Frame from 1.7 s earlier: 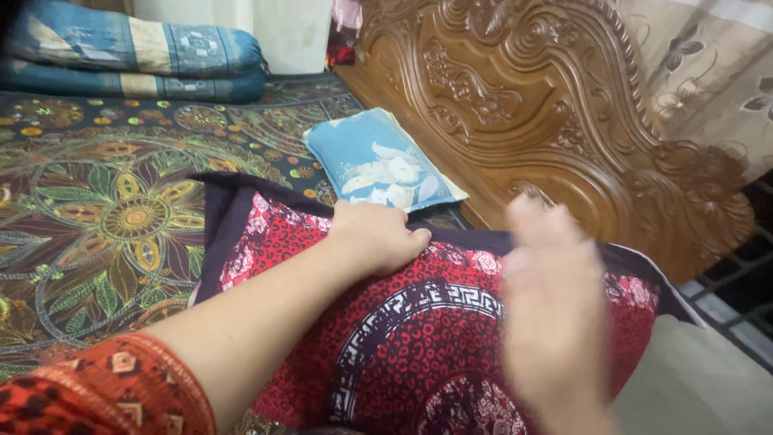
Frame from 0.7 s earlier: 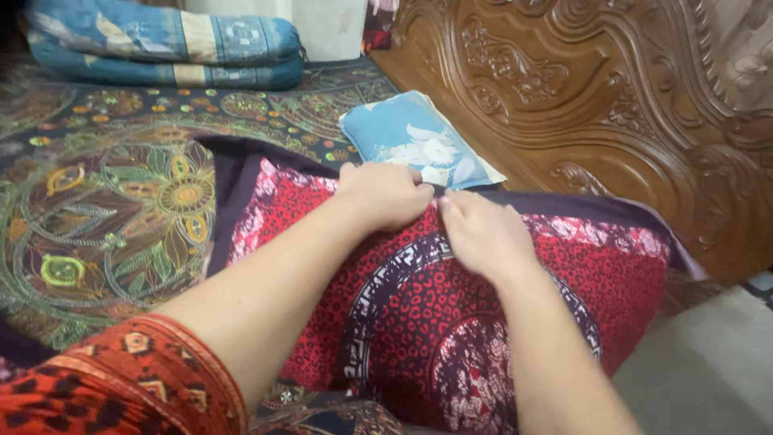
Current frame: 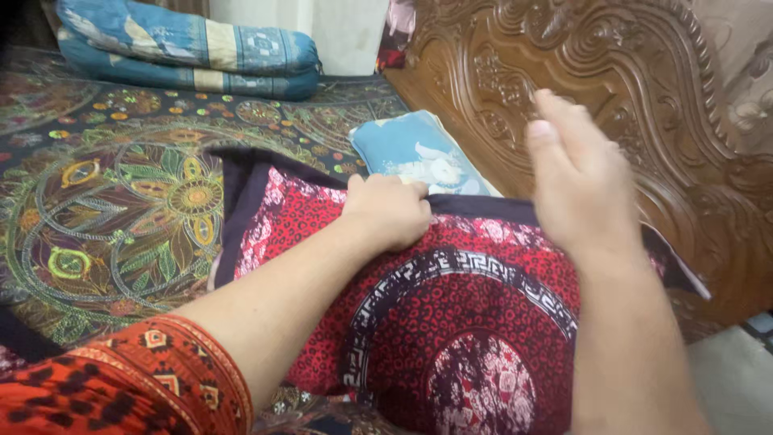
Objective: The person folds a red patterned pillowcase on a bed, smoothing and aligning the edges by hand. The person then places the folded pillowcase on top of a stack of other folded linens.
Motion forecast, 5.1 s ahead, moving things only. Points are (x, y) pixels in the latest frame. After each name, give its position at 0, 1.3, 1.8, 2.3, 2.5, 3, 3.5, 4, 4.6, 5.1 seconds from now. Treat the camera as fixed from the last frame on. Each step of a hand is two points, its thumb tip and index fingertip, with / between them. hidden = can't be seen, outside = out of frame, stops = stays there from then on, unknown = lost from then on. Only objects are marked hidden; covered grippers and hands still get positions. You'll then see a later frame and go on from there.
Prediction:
red patterned pillow with dark border: (453, 314) (438, 251) (387, 154) (353, 138) (355, 135) (345, 163) (351, 194) (336, 199) (331, 194) (333, 182)
left hand: (424, 205)/(417, 204) (420, 173)/(420, 154) (276, 78)/(309, 88) (245, 80)/(226, 42) (215, 51)/(222, 33) (241, 30)/(280, 60) (305, 186)/(289, 190) (322, 209)/(295, 178) (305, 191)/(260, 146) (303, 173)/(244, 148)
right hand: (509, 164)/(511, 139) (591, 273)/(550, 270) (522, 105)/(453, 90) (462, 82)/(484, 71) (483, 90)/(468, 71) (422, 141)/(396, 145) (416, 146)/(393, 145) (355, 205)/(350, 202) (336, 208)/(347, 178) (345, 184)/(365, 169)

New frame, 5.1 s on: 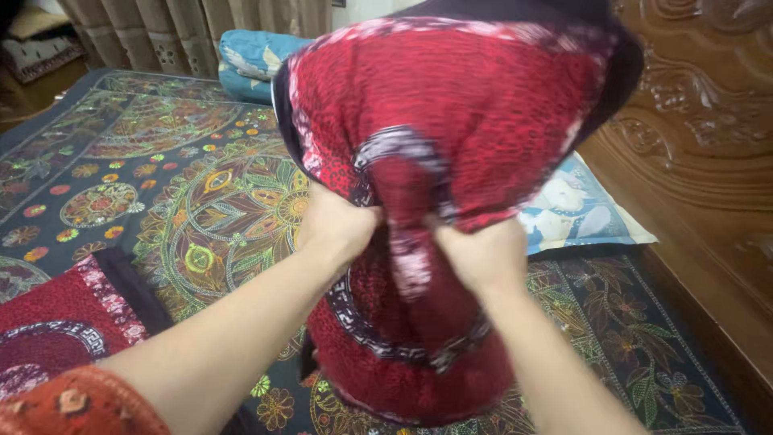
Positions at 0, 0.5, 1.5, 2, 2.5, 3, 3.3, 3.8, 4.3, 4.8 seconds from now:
red patterned pillow with dark border: (417, 217) (438, 217) (406, 233) (396, 229) (418, 223) (397, 238) (414, 255) (396, 260) (385, 275) (391, 299)
left hand: (386, 207)/(333, 178) (415, 220)/(357, 163) (407, 191)/(413, 204) (362, 188)/(360, 181) (398, 209)/(402, 169) (357, 240)/(367, 213) (371, 265)/(392, 209) (385, 204)/(389, 196) (367, 188)/(376, 196) (392, 233)/(387, 239)
right hand: (429, 222)/(453, 204) (479, 216)/(508, 219) (481, 196)/(438, 198) (478, 212)/(464, 211) (443, 235)/(432, 220) (452, 259)/(460, 196) (426, 258)/(454, 173) (417, 249)/(431, 217) (419, 268)/(421, 222) (418, 258)/(413, 249)

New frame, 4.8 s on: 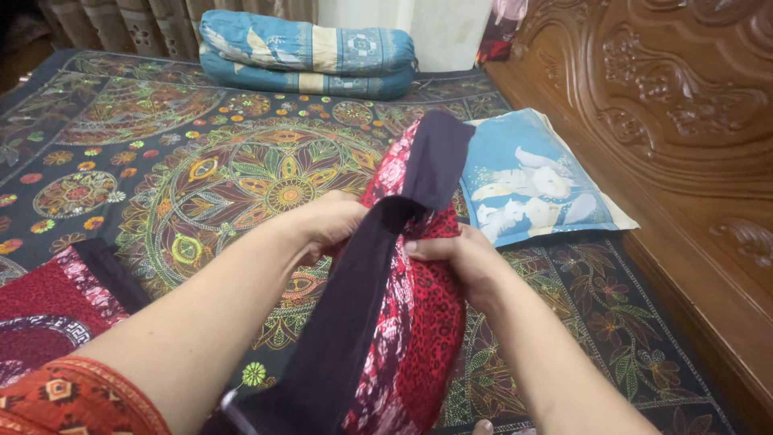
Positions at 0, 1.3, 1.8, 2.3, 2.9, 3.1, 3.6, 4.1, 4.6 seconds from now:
red patterned pillow with dark border: (386, 290) (412, 280) (423, 272) (411, 261) (402, 250) (430, 256) (417, 245) stops
left hand: (388, 223)/(382, 229) (433, 179)/(415, 210) (417, 185)/(377, 195) (389, 212)/(387, 218) (366, 194)/(343, 194) (394, 203)/(370, 215) (390, 197)/(403, 214) (408, 240)/(408, 231) (369, 211)/(370, 206)
right hand: (414, 249)/(408, 239) (455, 204)/(431, 203) (475, 201)/(477, 191) (473, 190)/(462, 205) (461, 236)/(461, 224) (466, 219)/(470, 208) (448, 232)/(441, 222) (447, 229)/(448, 224) (461, 228)/(462, 222)

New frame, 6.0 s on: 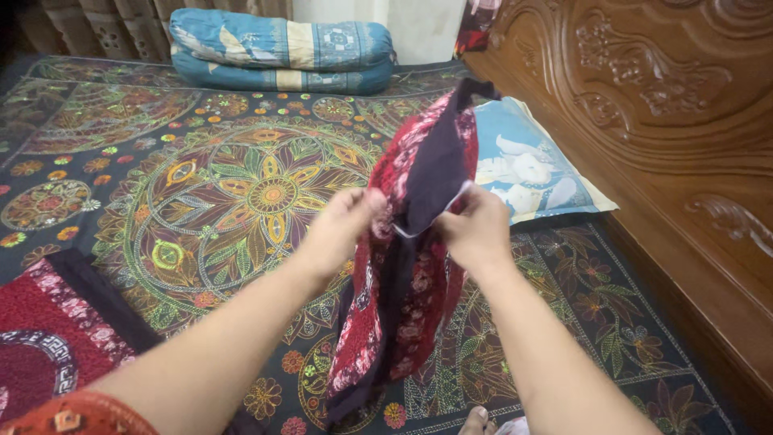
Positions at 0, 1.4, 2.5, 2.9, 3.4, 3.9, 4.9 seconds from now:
red patterned pillow with dark border: (411, 248) (371, 255) (368, 247) (371, 259) (373, 253) (312, 231) (354, 231)
left hand: (390, 207)/(383, 207) (334, 201)/(365, 222) (329, 176)/(327, 198) (334, 196)/(333, 213) (365, 283)/(339, 259) (298, 146)/(322, 148) (307, 152)/(327, 180)
right hand: (426, 212)/(431, 198) (403, 226)/(398, 210) (415, 220)/(413, 213) (409, 232)/(411, 229) (400, 219)/(403, 224) (383, 222)/(408, 211) (414, 191)/(395, 191)

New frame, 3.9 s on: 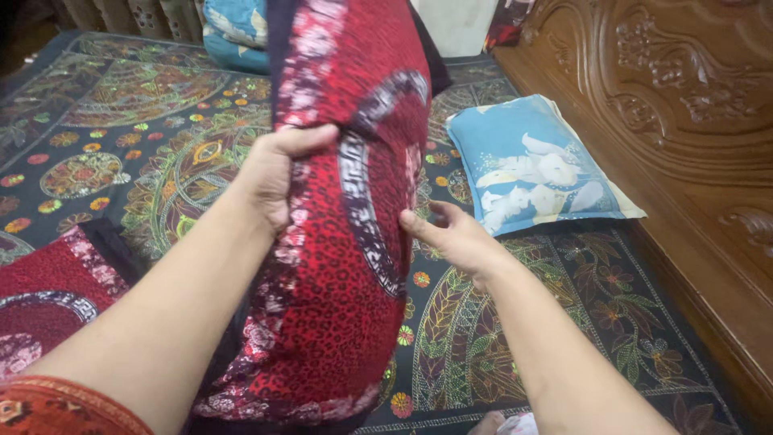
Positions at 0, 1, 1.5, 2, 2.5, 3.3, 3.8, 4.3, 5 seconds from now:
red patterned pillow with dark border: (338, 217) (380, 222) (393, 222) (374, 214) (387, 229) (388, 267) (355, 268) (405, 308) (416, 381)
left hand: (333, 132)/(355, 136) (339, 139)/(355, 169) (372, 181)/(367, 181) (351, 123)/(344, 128) (380, 122)/(368, 139) (423, 160)/(409, 186) (385, 185)/(378, 201) (417, 242)/(405, 247) (413, 379)/(432, 339)
right hand: (408, 214)/(432, 206) (444, 185)/(424, 184) (443, 194)/(423, 198) (459, 190)/(434, 200) (437, 198)/(421, 199) (463, 199)/(427, 203) (444, 224)/(422, 234) (468, 322)/(480, 317) (470, 397)/(484, 355)

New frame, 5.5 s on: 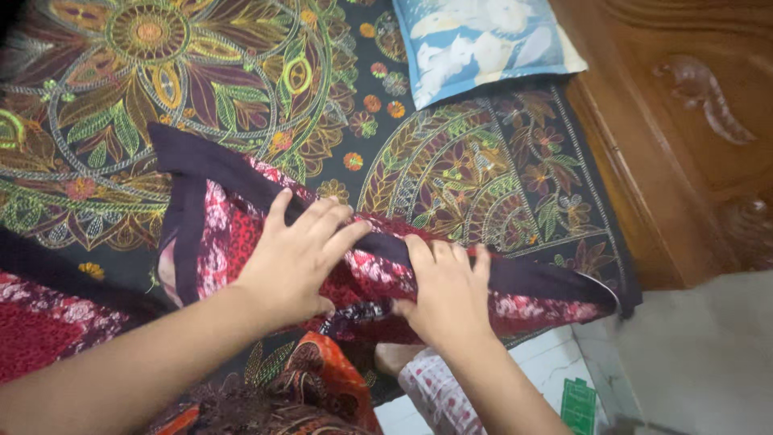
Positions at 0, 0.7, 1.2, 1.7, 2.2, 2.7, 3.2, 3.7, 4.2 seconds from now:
red patterned pillow with dark border: (362, 266) (369, 275) (341, 278) (368, 188) (370, 246) (382, 242) (376, 242) (381, 242) (392, 231)
left hand: (332, 296)/(366, 222) (340, 291)/(373, 235) (253, 291)/(248, 180) (185, 239)/(199, 219) (296, 271)/(292, 249) (358, 199)/(323, 176) (342, 204)/(313, 182) (326, 202)/(300, 177) (365, 268)/(342, 205)
right hand: (395, 310)/(408, 233) (391, 325)/(400, 259) (404, 309)/(398, 265) (435, 266)/(434, 260) (410, 264)/(412, 244) (380, 229)/(389, 190) (375, 244)/(383, 199) (378, 232)/(384, 195) (413, 235)/(406, 208)

